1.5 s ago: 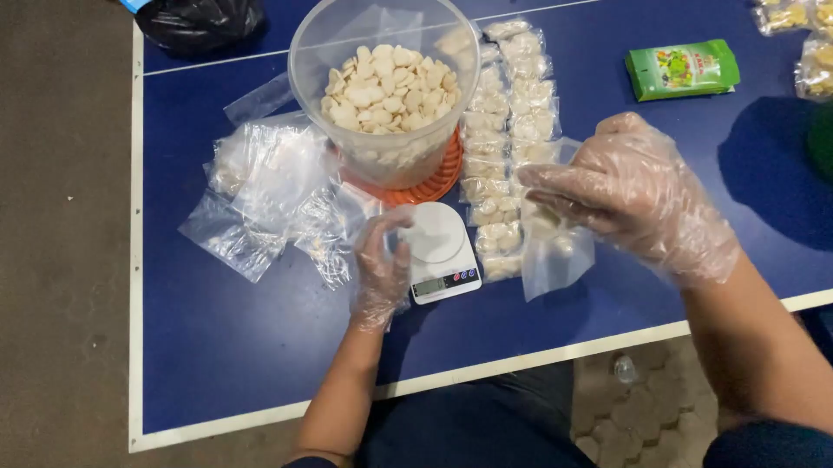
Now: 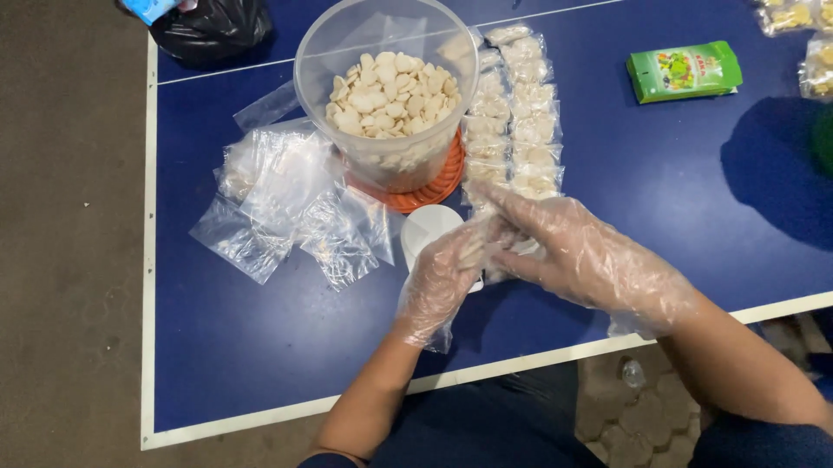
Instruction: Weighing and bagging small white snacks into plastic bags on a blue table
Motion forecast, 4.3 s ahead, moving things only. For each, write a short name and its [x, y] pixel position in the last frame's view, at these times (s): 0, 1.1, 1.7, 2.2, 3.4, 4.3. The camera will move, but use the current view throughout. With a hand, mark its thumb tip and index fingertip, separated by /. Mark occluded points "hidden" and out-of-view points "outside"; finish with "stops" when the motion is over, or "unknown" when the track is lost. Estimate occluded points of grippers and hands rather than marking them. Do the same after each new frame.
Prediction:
clear plastic bag filled with white snacks: [500, 246] [448, 333] [445, 348] [450, 334] [450, 346] [443, 308]
left hand: [479, 258]/[483, 217] [456, 352]/[476, 349] [445, 365]/[450, 375] [466, 352]/[471, 349] [449, 339]/[463, 338] [434, 283]/[441, 281]
right hand: [494, 256]/[466, 183] [496, 337]/[460, 284] [484, 357]/[460, 332] [470, 319]/[465, 275] [460, 315]/[453, 298] [474, 282]/[480, 244]

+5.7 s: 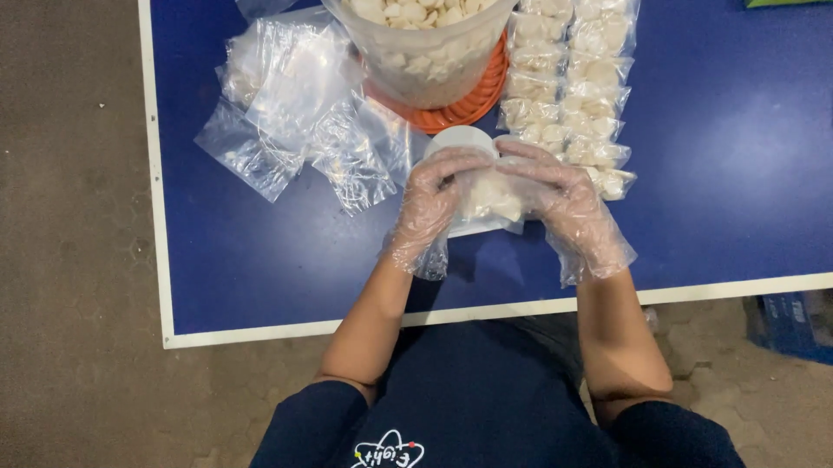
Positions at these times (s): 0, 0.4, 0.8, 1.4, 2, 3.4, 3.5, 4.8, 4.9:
clear plastic bag filled with white snacks: [489, 198] [487, 202] [485, 190] [470, 163] [470, 163] [470, 163] [470, 163] [424, 107] [412, 105]
left hand: [470, 179]/[490, 162] [476, 187]/[492, 174] [488, 193]/[473, 175] [405, 162]/[403, 152] [383, 168]/[379, 154] [399, 173]/[405, 170] [406, 175]/[408, 167] [435, 122]/[436, 67] [423, 115]/[415, 64]
right hand: [506, 196]/[495, 173] [495, 216]/[499, 197] [510, 193]/[525, 179] [708, 172]/[700, 165] [699, 159]/[696, 156] [677, 122]/[669, 123] [675, 120]/[666, 120] [659, 117]/[660, 116] [678, 112]/[675, 115]

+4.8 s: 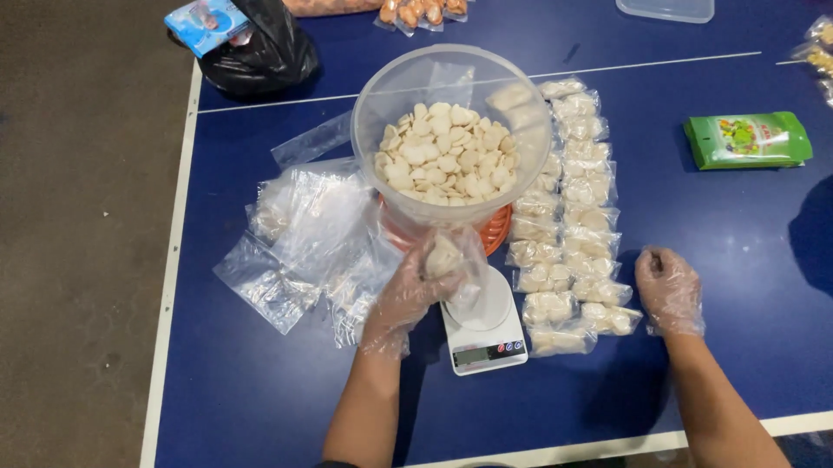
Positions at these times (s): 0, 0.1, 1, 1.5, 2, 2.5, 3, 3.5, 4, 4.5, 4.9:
clear plastic bag filled with white snacks: [449, 261] [437, 258] [436, 267] [432, 271] [462, 282] [462, 283] [457, 283] [450, 279] [452, 301] [439, 295] [448, 294]
left hand: [462, 279]/[457, 226] [448, 269]/[438, 221] [457, 274]/[442, 233] [435, 247]/[427, 237] [498, 279]/[481, 247] [481, 271]/[473, 245] [472, 268]/[461, 243] [456, 269]/[451, 241] [465, 284]/[468, 271] [450, 276]/[447, 261] [464, 281]/[459, 244]
right hand: [646, 257]/[646, 255] [662, 253]/[659, 254] [487, 240]/[503, 237] [581, 215]/[616, 185] [504, 270]/[485, 236] [573, 252]/[575, 219] [576, 223]/[576, 231] [569, 250]/[584, 226] [516, 313]/[523, 298] [519, 319]/[530, 310] [569, 272]/[584, 240]

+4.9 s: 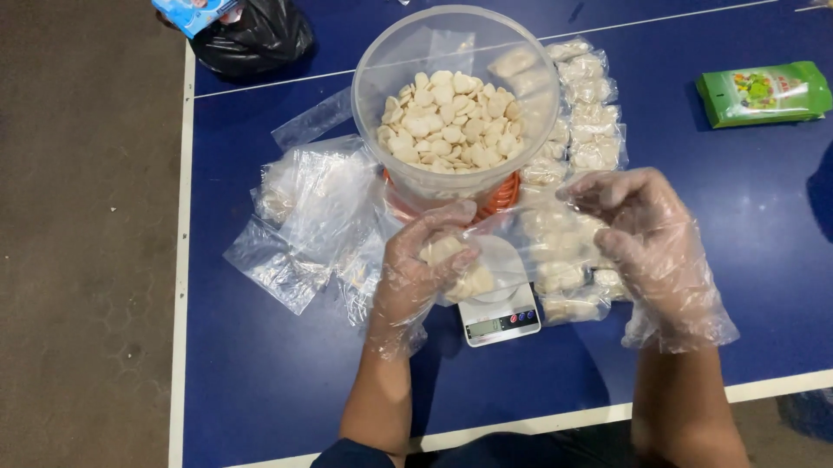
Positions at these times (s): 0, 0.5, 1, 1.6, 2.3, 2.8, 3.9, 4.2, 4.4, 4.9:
clear plastic bag filled with white snacks: [462, 266] [507, 304] [539, 331] [495, 260] [530, 278] [582, 356] [608, 319] [613, 321] [605, 315] [606, 314]
left hand: [479, 252]/[471, 215] [511, 342]/[532, 276] [539, 323]/[563, 313] [520, 249]/[503, 228] [525, 282]/[541, 265] [564, 334]/[575, 332] [585, 315]/[593, 305] [594, 316]/[580, 312] [582, 306]/[571, 304] [618, 342]/[617, 286]
right hand: [587, 236]/[602, 204] [529, 287]/[519, 256] [540, 290]/[557, 245] [503, 266]/[512, 241] [529, 269]/[551, 276] [612, 359]/[571, 316] [611, 304]/[632, 291] [613, 342]/[609, 290] [612, 336]/[614, 320] [624, 315]/[621, 290]

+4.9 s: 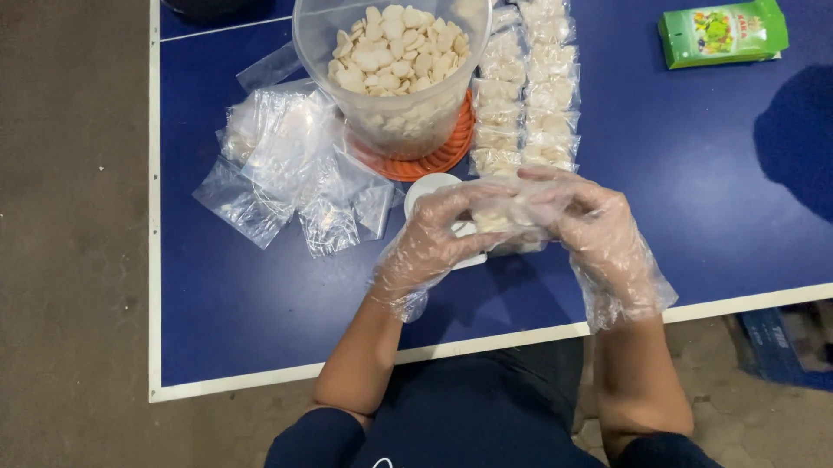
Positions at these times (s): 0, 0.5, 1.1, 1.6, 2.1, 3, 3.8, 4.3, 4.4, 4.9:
clear plastic bag filled with white snacks: [505, 217] [507, 201] [506, 210] [538, 261] [562, 269] [566, 236] [561, 244] [559, 244] [560, 245] [560, 236]
empty clear plastic bag: hidden hidden hidden hidden hidden [339, 197] [320, 206] [301, 207] [288, 201] [306, 158]
left hand: [512, 240]/[511, 189] [503, 200]/[491, 179] [515, 215]/[509, 182] [559, 272]/[556, 250] [561, 289]/[559, 263] [346, 236]/[334, 223] [332, 220]/[307, 218] [309, 228]/[293, 221] [304, 224]/[279, 217] [326, 160]/[268, 137]
right hand: [521, 218]/[522, 198] [496, 206]/[516, 181] [513, 220]/[523, 200] [518, 283]/[543, 256] [553, 276]/[572, 257] [565, 242]/[587, 233] [578, 247]/[598, 233] [588, 250]/[599, 235] [594, 251]/[600, 236] [609, 252]/[614, 237]

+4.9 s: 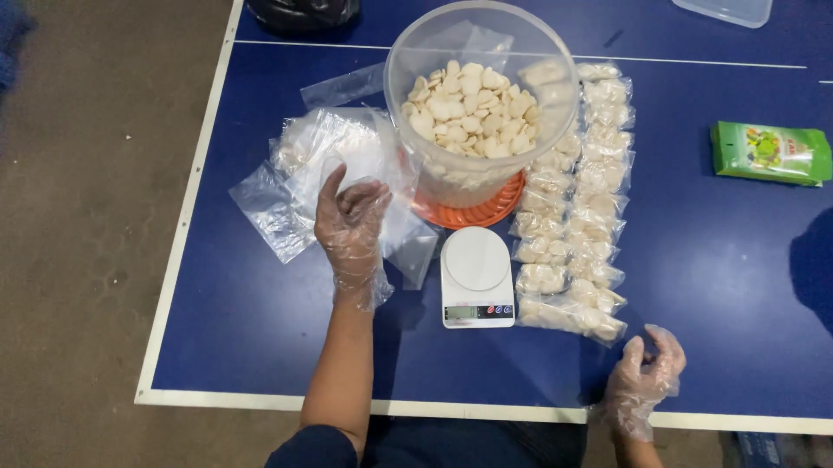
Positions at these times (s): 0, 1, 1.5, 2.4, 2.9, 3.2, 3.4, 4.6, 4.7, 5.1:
empty clear plastic bag: [371, 192] [412, 205] [411, 208] [445, 199] [456, 227] [450, 223] [453, 220] [476, 266] stops
left hand: [389, 198]/[340, 166] [382, 187]/[404, 209] [413, 185]/[415, 192] [438, 198]/[437, 184] [435, 200]/[427, 189] [432, 198]/[426, 186] [440, 201]/[433, 182] [486, 253]/[492, 226] [480, 244]/[487, 234] [482, 250]/[467, 242]
right hand: [640, 341]/[647, 327] [672, 346]/[674, 326] unknown

